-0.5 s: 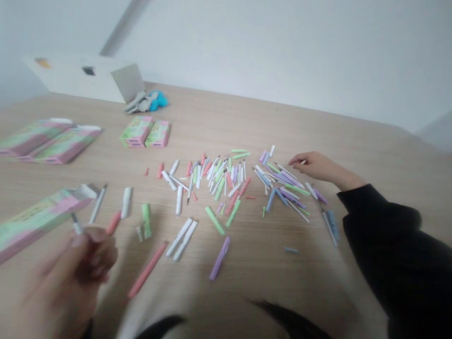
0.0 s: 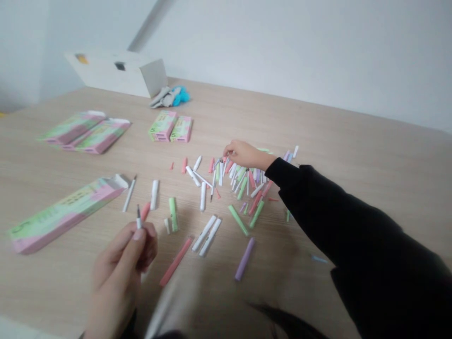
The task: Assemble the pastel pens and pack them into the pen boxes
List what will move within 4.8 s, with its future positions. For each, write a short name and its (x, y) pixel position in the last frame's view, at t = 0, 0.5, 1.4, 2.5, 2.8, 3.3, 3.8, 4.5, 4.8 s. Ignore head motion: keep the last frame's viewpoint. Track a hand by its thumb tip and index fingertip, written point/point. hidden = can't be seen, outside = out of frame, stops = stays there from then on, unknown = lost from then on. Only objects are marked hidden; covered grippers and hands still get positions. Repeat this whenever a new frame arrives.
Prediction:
white pen refill: (139, 223) (157, 224) (187, 226) (155, 221) (156, 223) (149, 225) (151, 225) (134, 226) (95, 240)
right hand: (233, 155)/(224, 158) (224, 158)/(221, 159) (202, 208)/(195, 217) (257, 204)/(251, 207) (264, 231)/(255, 231) (283, 210)/(273, 209) (302, 198)/(295, 197) (303, 199)/(297, 202) (250, 198)/(243, 202)

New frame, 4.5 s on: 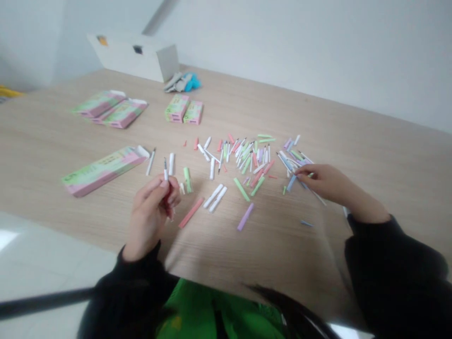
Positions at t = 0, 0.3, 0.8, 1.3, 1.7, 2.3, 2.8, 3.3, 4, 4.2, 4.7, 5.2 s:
pink pen front barrel: (196, 143) (196, 143) (196, 143) (187, 125) (210, 163) (266, 185) (302, 198) (300, 203) (293, 204) (293, 203) (284, 208) (284, 208)
white pen refill: (166, 173) (138, 180) (147, 186) (155, 187) (195, 195) (241, 204) hidden hidden hidden hidden hidden hidden
pink pen rear barrel: hidden hidden hidden hidden hidden hidden (272, 208) (270, 217) (266, 209) (264, 209) (248, 227) (252, 216)
left hand: (171, 180)/(175, 190) (144, 187)/(151, 195) (151, 192)/(159, 200) (156, 192)/(165, 202) (195, 200)/(200, 214) (239, 209)/(240, 223) (281, 217)/(281, 221) (277, 225)/(273, 232) (273, 213)/(263, 224) (272, 215)/(261, 217) (270, 222)/(267, 244) (263, 205)/(256, 232)
right hand: (299, 176)/(293, 179) (253, 169)/(247, 173) (203, 136)/(207, 140) (187, 129)/(192, 138) (208, 167)/(207, 178) (262, 188)/(259, 197) (292, 202)/(284, 208) (290, 211)/(286, 217) (283, 209)/(279, 209) (280, 209)/(277, 209) (277, 215)/(274, 214) (275, 214)/(272, 214)

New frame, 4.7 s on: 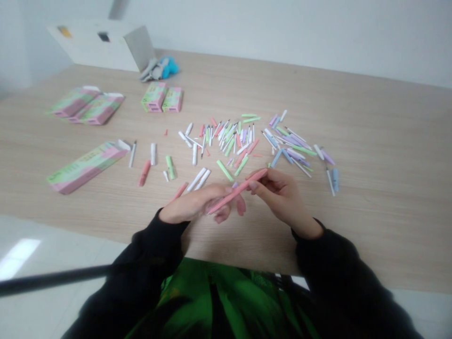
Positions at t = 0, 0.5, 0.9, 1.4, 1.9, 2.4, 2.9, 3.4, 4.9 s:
pink pen front barrel: (254, 179) (254, 179) (253, 179) (255, 178) (258, 176) (286, 169) (274, 149) (233, 141) (161, 195)
pink pen rear barrel: (223, 202) (228, 192) (228, 195) (235, 187) (239, 186) (249, 175) (231, 159) (174, 163) hidden
pink and green pen box: (87, 167) (87, 167) (87, 167) (87, 167) (87, 167) (87, 167) (103, 151) (168, 178) hidden
left hand: (242, 195)/(243, 216) (237, 180)/(233, 206) (238, 181)/(239, 206) (242, 187)/(242, 200) (241, 186)/(240, 203) (139, 148)/(121, 131) (124, 163)/(99, 149) (186, 194)/(167, 163) unknown
right hand: (246, 186)/(247, 187) (246, 186)/(245, 188) (244, 186)/(245, 187) (245, 182)/(246, 186) (248, 179)/(251, 183) (273, 168)/(274, 172) (259, 152)/(260, 153) (209, 153)/(206, 166) (177, 199)/(168, 206)

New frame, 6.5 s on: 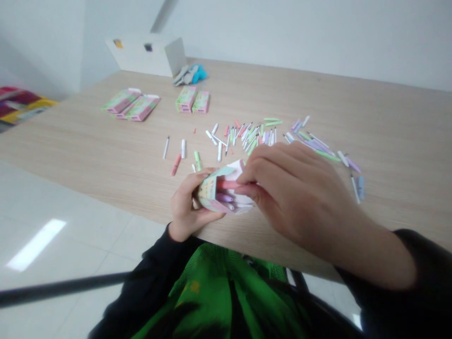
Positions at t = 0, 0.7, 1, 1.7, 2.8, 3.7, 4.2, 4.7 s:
pink pen front barrel: (227, 185) (232, 188) (233, 184) (251, 196) hidden hidden hidden hidden
pink and green pen box: hidden (220, 192) (227, 190) (252, 203) (251, 205) (248, 205) (243, 204) (243, 201)
right hand: (240, 188)/(241, 199) (243, 187)/(244, 197) (251, 198)/(247, 183) (262, 213)/(285, 198) (263, 206)/(259, 203) (268, 203)/(267, 215) (257, 198)/(256, 208) (266, 204)/(262, 179)

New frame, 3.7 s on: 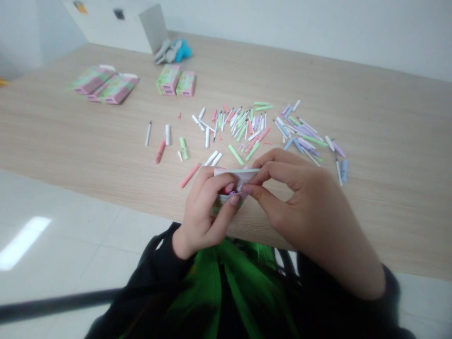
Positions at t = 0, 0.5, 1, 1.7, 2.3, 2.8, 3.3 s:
pink pen front barrel: hidden hidden hidden (221, 186) (225, 189) (229, 192) (233, 195)
pink and green pen box: (232, 188) (227, 187) (228, 185) (228, 189) (231, 203) (238, 203) (240, 204)
left hand: (236, 196)/(242, 188) (237, 197)/(237, 182) (234, 197)/(223, 172) unknown
right hand: (252, 185)/(251, 196) (242, 181)/(241, 190) (251, 186)/(246, 161) (240, 193)/(227, 173) (249, 206)/(236, 192) (246, 212)/(238, 196) (241, 229)/(236, 191)

